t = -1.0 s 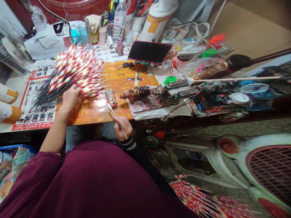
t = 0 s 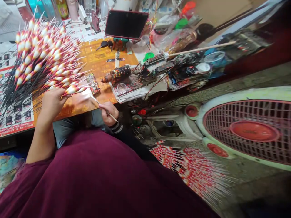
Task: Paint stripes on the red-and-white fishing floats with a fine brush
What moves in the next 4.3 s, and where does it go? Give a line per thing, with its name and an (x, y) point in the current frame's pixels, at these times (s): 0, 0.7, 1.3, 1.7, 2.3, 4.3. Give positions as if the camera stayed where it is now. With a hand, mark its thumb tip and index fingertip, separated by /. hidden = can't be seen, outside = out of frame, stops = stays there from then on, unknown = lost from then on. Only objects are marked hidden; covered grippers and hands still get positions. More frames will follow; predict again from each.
fine paint brush: (104, 108) (101, 104) (100, 104) (99, 103) (99, 103) (102, 107)
small bunch of red-and-white floats: (73, 90) (78, 86) (76, 86) (77, 86) (77, 86) hidden
left hand: (67, 95)/(63, 99) (72, 92)/(69, 96) stops

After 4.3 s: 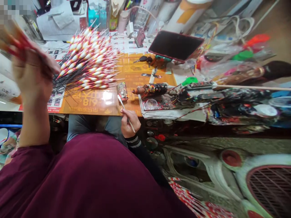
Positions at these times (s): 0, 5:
right hand: (124, 116)/(120, 110) (121, 119)/(118, 116)

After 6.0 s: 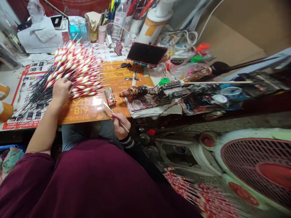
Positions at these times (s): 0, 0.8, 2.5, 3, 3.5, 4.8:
fine paint brush: (116, 117) (117, 115) (262, 98) (269, 105) (265, 106) (116, 114)
left hand: (73, 86)/(72, 86) (87, 99)/(85, 101) unknown
right hand: (116, 118)/(111, 115) (116, 117)/(111, 114) (265, 90)/(243, 93) (282, 97)/(257, 99) (286, 97)/(256, 100) (114, 119)/(111, 113)

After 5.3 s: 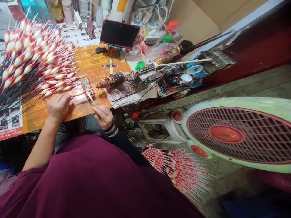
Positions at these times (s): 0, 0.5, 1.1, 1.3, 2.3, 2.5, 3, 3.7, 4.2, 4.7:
fine paint brush: (96, 109) (96, 109) (95, 108) (95, 108) (94, 116) (95, 115) (94, 114) (95, 109) stops
red-and-white fishing float: hidden hidden hidden hidden hidden hidden (72, 91) (78, 92) stops
left hand: (71, 97)/(71, 98) (72, 97)/(71, 98) (72, 97)/(71, 97) (72, 97)/(71, 97) (50, 91)/(51, 88) (52, 90)/(54, 89) (65, 97)/(64, 98) (70, 95)/(69, 97) stops

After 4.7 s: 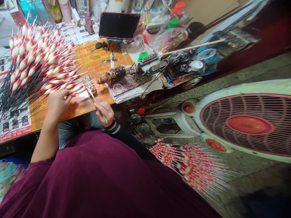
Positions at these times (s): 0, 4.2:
fine paint brush: (97, 105) (226, 68)
left hand: (72, 94)/(72, 96) (65, 97)/(59, 101)
right hand: (97, 110)/(92, 104) (246, 60)/(220, 65)

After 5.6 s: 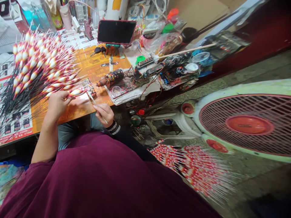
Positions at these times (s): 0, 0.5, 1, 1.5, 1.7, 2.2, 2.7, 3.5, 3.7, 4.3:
few red-and-white floats: (76, 92) (76, 92) (76, 92) (59, 91) hidden hidden hidden hidden hidden hidden
small bunch of red-and-white floats: hidden hidden hidden hidden (63, 93) (68, 96) (75, 92) stops
left hand: (73, 98)/(68, 101) (72, 98)/(68, 102) (72, 97)/(69, 101) (55, 97)/(55, 101) (58, 98)/(58, 101) (63, 99)/(62, 101) (72, 96)/(70, 99) stops

